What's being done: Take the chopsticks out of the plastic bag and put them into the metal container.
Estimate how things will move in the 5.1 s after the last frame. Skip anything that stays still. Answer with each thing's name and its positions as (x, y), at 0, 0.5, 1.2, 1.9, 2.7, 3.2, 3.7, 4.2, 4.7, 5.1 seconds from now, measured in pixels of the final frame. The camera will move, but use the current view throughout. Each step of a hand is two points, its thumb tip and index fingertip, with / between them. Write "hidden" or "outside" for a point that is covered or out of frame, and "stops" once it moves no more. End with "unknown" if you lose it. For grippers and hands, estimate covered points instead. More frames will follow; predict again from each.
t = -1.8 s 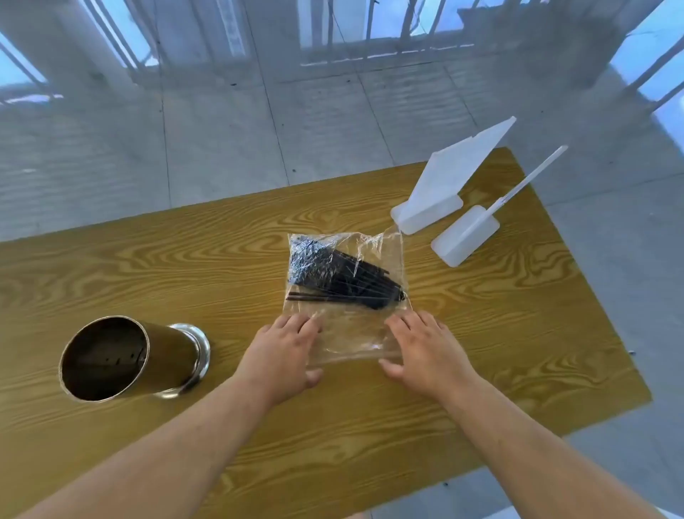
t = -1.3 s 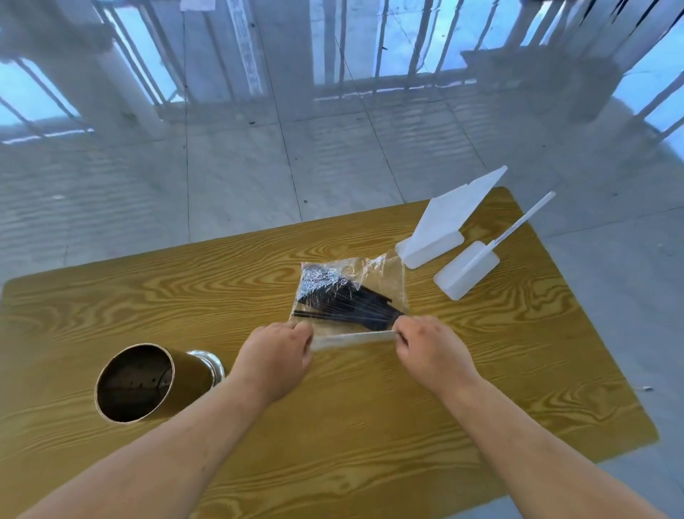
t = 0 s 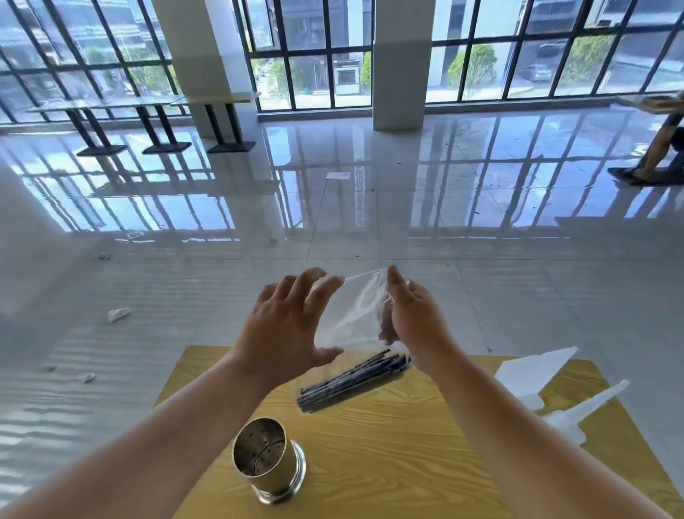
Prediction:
clear plastic bag: (353, 337) (308, 341) (189, 325) (227, 328) (189, 286) (218, 278) (230, 265) (204, 255) (221, 277) (229, 286)
large bundle of black chopsticks: (354, 382) (332, 387) (242, 378) (274, 388) (230, 341) (275, 319) (304, 292) (282, 272) (276, 325) (281, 345)
left hand: (337, 352)/(329, 280) (271, 287)/(268, 286) (168, 304)/(169, 256) (195, 284)/(191, 286) (196, 226)/(177, 244) (148, 210)/(129, 225) (150, 297)/(153, 278) (120, 221)/(138, 222) (141, 256)/(153, 264) (138, 268)/(161, 279)
right hand: (390, 267)/(380, 312) (340, 262)/(337, 290) (217, 271)/(210, 297) (247, 269)/(251, 290) (310, 271)/(346, 278) (301, 293)/(293, 294) (331, 254)/(318, 262) (323, 225)/(312, 231) (337, 231)/(325, 239) (356, 245)/(343, 255)

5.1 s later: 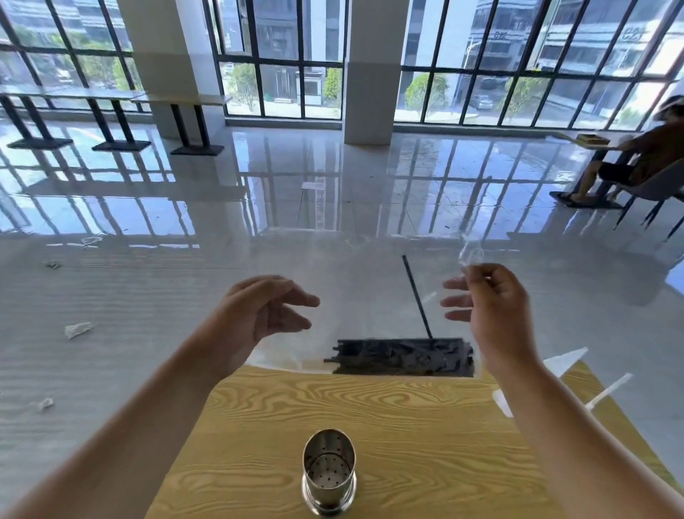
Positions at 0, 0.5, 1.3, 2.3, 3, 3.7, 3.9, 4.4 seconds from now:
clear plastic bag: (366, 303) (371, 292) (382, 304) (414, 395) (375, 384) (349, 370) (360, 362) (436, 345)
large bundle of black chopsticks: (402, 357) (398, 346) (417, 351) (458, 437) (390, 436) (331, 453) stops
left hand: (288, 286)/(307, 298) (334, 267)/(358, 258) (336, 272)/(338, 287) (334, 393)/(343, 393) (296, 423)/(302, 419) (292, 425)/(297, 423) (293, 420)/(297, 420) (333, 397)/(332, 396)
right hand: (473, 266)/(463, 274) (486, 260)/(475, 267) (491, 264)/(478, 270) (499, 345)/(490, 350) (404, 319)/(403, 329) (360, 302)/(358, 308) (376, 287)/(375, 295) (481, 265)/(479, 276)

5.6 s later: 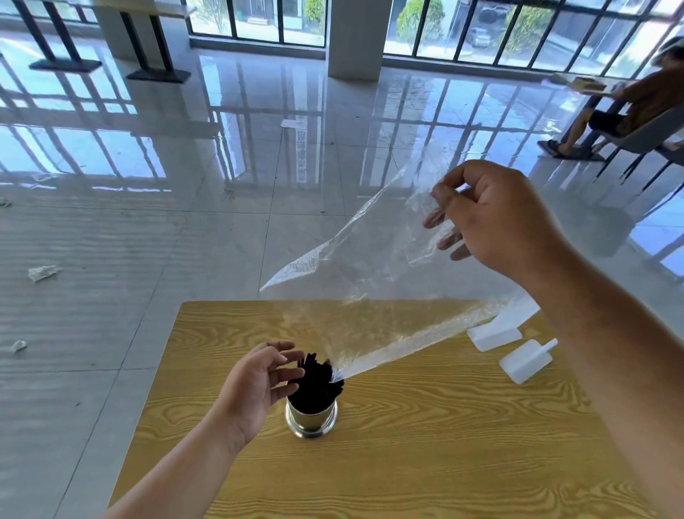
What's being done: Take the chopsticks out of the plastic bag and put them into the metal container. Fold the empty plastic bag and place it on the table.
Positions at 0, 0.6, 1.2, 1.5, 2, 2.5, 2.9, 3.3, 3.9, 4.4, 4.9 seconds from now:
clear plastic bag: (395, 276) (371, 246) (349, 255) (343, 260) (355, 270) (384, 280) (407, 301) (439, 333) (462, 343) (440, 376) (437, 369)
left hand: (283, 360)/(295, 347) (304, 281)/(303, 281) (287, 227)/(307, 226) (280, 202)/(298, 199) (294, 252)/(300, 247) (313, 251)/(325, 227) (333, 258)/(350, 255) (395, 294)/(392, 273) (405, 309)/(407, 310) (391, 396)/(404, 386) (445, 390)/(423, 360)
right hand: (439, 183)/(435, 197) (493, 240)/(491, 241) (418, 295)/(434, 271) (405, 251)/(399, 240) (414, 233)/(404, 239) (437, 265)/(423, 243) (462, 282)/(466, 274) (491, 319)/(483, 298) (518, 342)/(515, 338) (497, 404)/(479, 401) (454, 375)/(450, 356)

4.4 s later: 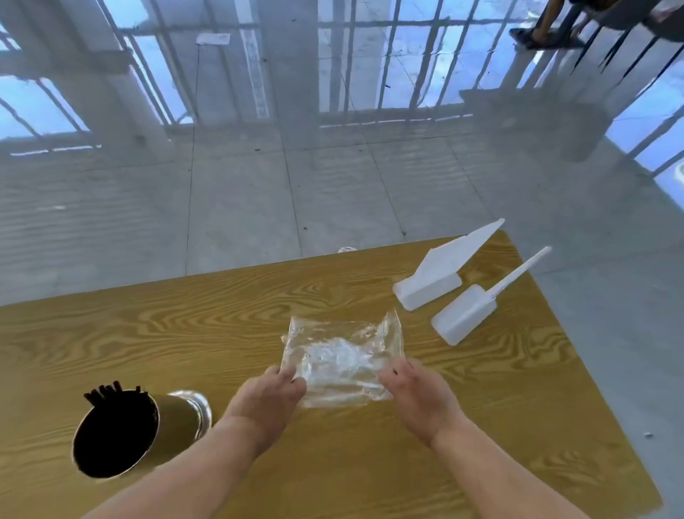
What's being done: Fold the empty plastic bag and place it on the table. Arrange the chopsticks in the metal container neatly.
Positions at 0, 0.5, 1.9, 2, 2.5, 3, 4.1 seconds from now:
clear plastic bag: (342, 361) (332, 357) (331, 368) (327, 368) (315, 370) stops
large bundle of black chopsticks: (115, 430) (115, 430) (115, 430) (115, 430) (115, 430) (107, 431) (66, 455)
left hand: (275, 400)/(297, 380) (342, 383)/(320, 343) (309, 373)/(297, 351) (292, 374)/(283, 339) (143, 412)/(116, 351) (99, 426)/(103, 391) outside
right hand: (414, 387)/(392, 386) (349, 365)/(348, 338) (338, 364)/(346, 331) (335, 363)/(340, 326) (192, 390)/(211, 348) (118, 418)/(119, 405) (139, 391)/(114, 402)

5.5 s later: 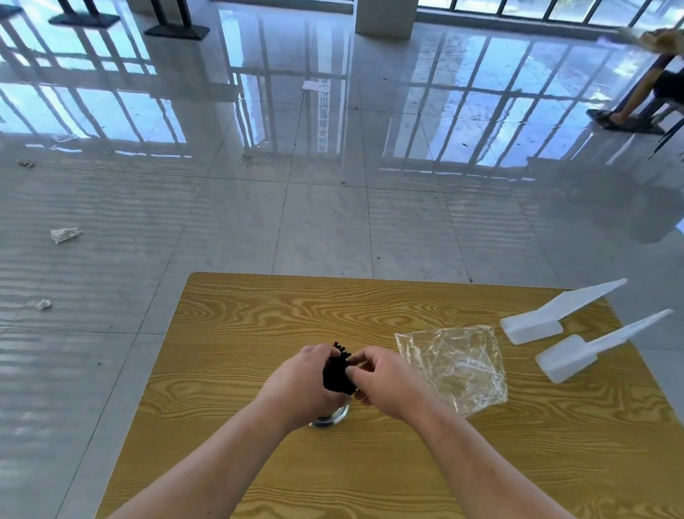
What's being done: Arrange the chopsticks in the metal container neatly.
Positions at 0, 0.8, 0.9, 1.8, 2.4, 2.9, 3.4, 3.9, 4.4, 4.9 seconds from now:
large bundle of black chopsticks: (338, 371) (340, 378) (341, 378) (328, 383) (328, 383) (328, 383) (328, 383) (328, 383) (341, 378) (342, 382)
small bunch of black chopsticks: hidden hidden hidden (320, 337) (305, 301) (352, 297) (366, 322) (349, 354) hidden hidden
left hand: (353, 392)/(341, 353) (342, 371)/(339, 365) (337, 365)/(340, 363) (324, 335)/(328, 334) (277, 269)/(276, 265) (288, 294)/(287, 291) (309, 342)/(310, 338) (318, 371)/(311, 351) (351, 396)/(345, 359) (337, 368)/(339, 368)
right hand: (347, 367)/(346, 366) (347, 373)/(341, 365) (347, 370)/(343, 364) (352, 366)/(347, 363) (393, 346)/(383, 345) (378, 300)/(332, 301) (363, 301)/(351, 317) (327, 355)/(328, 355) (345, 373)/(346, 365) (351, 372)/(349, 364)

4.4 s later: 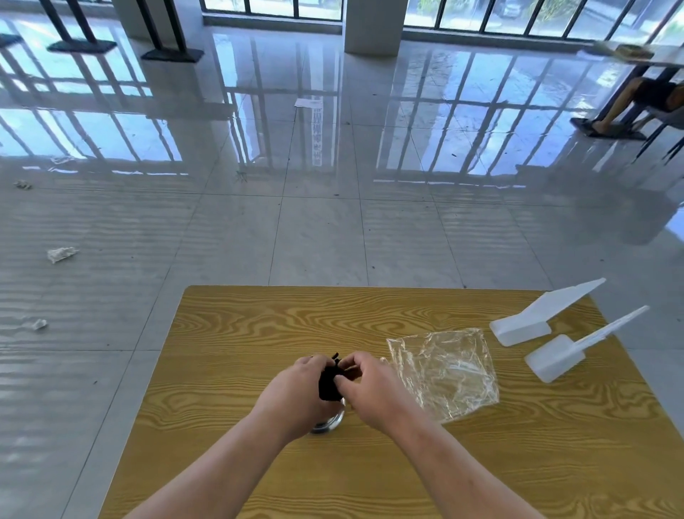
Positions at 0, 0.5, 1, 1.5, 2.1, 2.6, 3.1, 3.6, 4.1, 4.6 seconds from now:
large bundle of black chopsticks: (331, 381) (332, 384) (318, 384) (318, 384) (318, 384) (318, 384) (318, 384) (318, 384) (318, 384) (327, 379)
small bunch of black chopsticks: hidden hidden (316, 360) (291, 334) (299, 341) (277, 299) (295, 286) (347, 318) (338, 347) hidden
single black chopstick: hidden hidden hidden (311, 350) (305, 377) (379, 313) hidden hidden hidden hidden
left hand: (342, 399)/(336, 364) (328, 371)/(330, 372) (320, 355)/(321, 356) (292, 312)/(288, 311) (300, 322)/(301, 323) (264, 273)/(261, 263) (246, 274)/(245, 272) (296, 336)/(299, 333) (296, 364)/(294, 360) (336, 398)/(328, 353)
right hand: (336, 376)/(337, 369) (341, 375)/(339, 368) (339, 369)/(338, 367) (347, 357)/(343, 360) (324, 373)/(313, 360) (370, 315)/(366, 322) (333, 343)/(335, 345) (342, 295)/(341, 308) (330, 323)/(345, 347) (334, 362)/(337, 357)

